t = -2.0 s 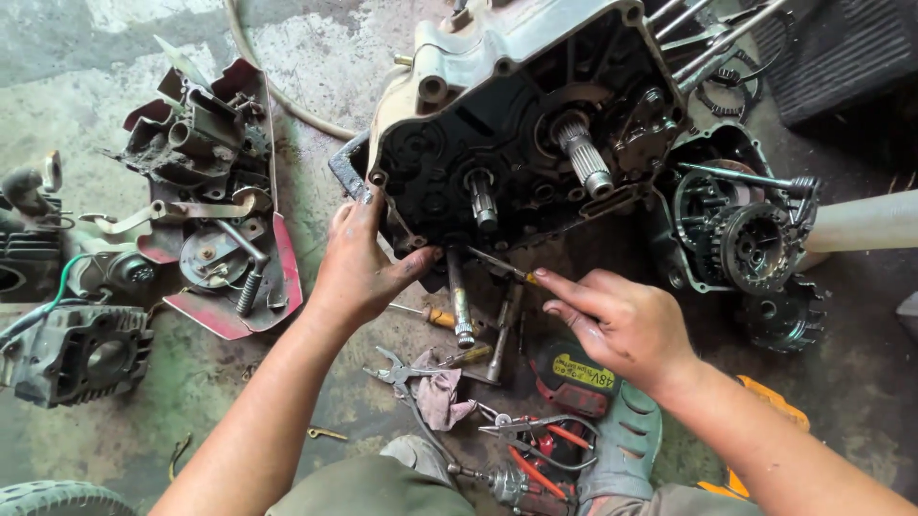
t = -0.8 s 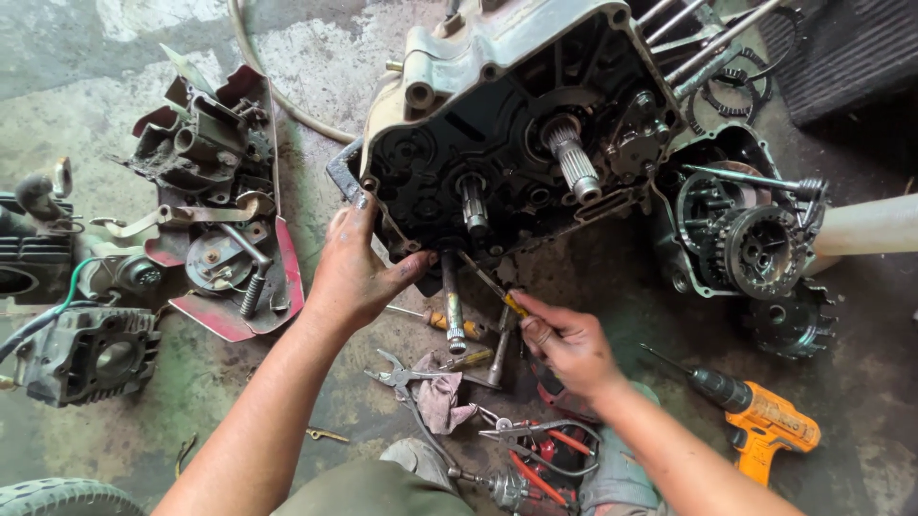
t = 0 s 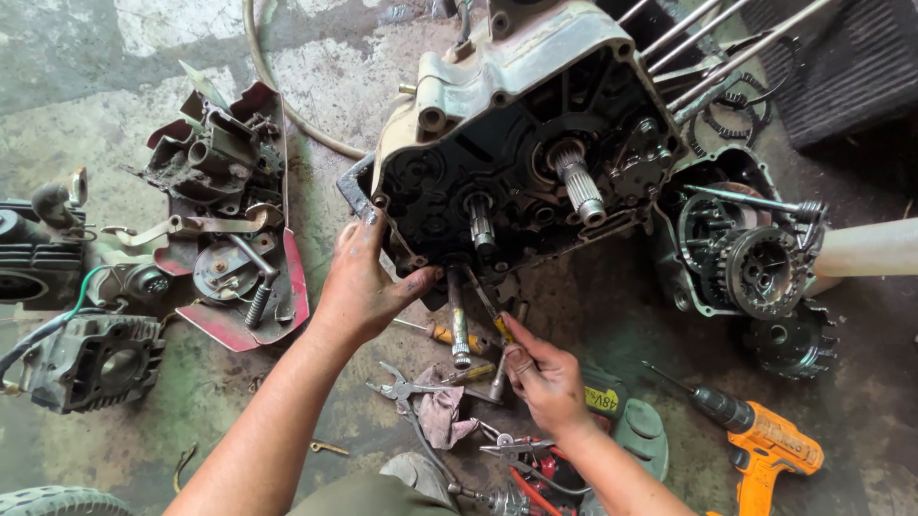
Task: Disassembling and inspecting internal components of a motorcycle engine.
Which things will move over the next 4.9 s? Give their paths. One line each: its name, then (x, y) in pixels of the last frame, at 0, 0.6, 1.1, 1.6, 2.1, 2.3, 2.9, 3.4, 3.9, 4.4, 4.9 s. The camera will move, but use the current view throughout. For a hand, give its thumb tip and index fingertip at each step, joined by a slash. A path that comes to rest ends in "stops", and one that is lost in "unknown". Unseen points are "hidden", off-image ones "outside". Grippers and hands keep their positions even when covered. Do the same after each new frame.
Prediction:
yellow and green handled screwdriver: (501, 324) (502, 308) (512, 319) (518, 311) (511, 312) (512, 309) (502, 321) (493, 335) (498, 327) (501, 320) (513, 310)
right hand: (509, 354)/(506, 320) (510, 343)/(516, 305) (509, 351)/(518, 313) (518, 344)/(525, 307) (515, 342)/(519, 306) (521, 335)/(519, 302) (503, 354)/(506, 315) (500, 367)/(497, 329) (501, 364)/(503, 320) (510, 356)/(508, 313) (524, 344)/(519, 301)

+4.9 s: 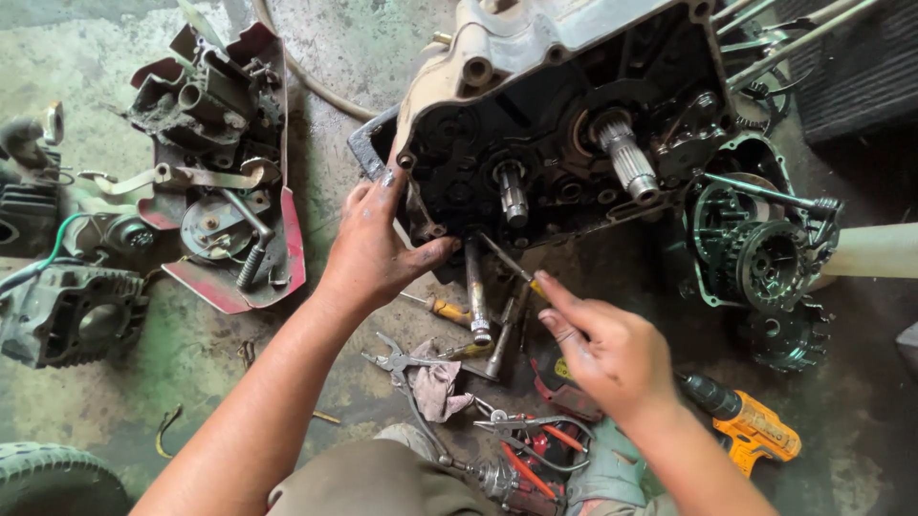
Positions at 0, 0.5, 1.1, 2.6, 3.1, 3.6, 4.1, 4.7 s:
yellow and green handled screwdriver: (535, 285) (538, 302) (536, 293) (491, 313) (488, 315) (478, 300) (494, 303) (506, 276)
left hand: (447, 247)/(410, 159) (448, 248)/(413, 154) (450, 245)/(414, 162) (450, 248)/(413, 172) (451, 251)/(423, 169) (461, 254)/(425, 173) (445, 241)/(426, 189) (451, 243)/(415, 180)
right hand: (543, 319)/(541, 276) (554, 337)/(547, 297) (545, 326)/(544, 287) (483, 343)/(499, 305) (489, 342)/(495, 307) (475, 316)/(473, 294) (502, 340)/(509, 299) (518, 307)/(515, 270)

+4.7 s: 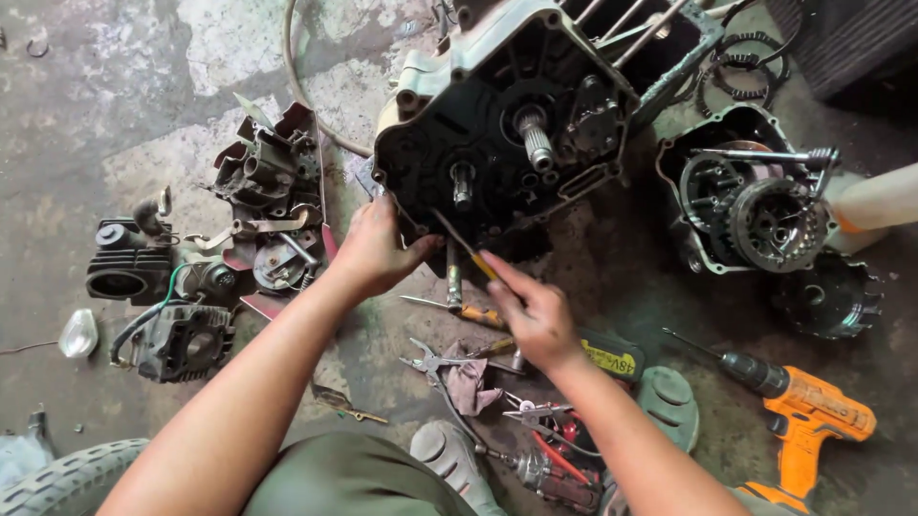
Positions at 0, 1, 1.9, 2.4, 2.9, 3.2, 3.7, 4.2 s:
yellow and green handled screwdriver: (480, 262) (504, 280) (500, 279) (500, 278) (517, 267) (512, 264) (509, 274) (503, 281)
right hand: (493, 287)/(490, 257) (518, 301)/(509, 281) (516, 300)/(503, 279) (512, 298)/(502, 276) (532, 296)/(532, 266) (531, 294)/(522, 264) (523, 302)/(520, 274) (514, 308)/(511, 280)

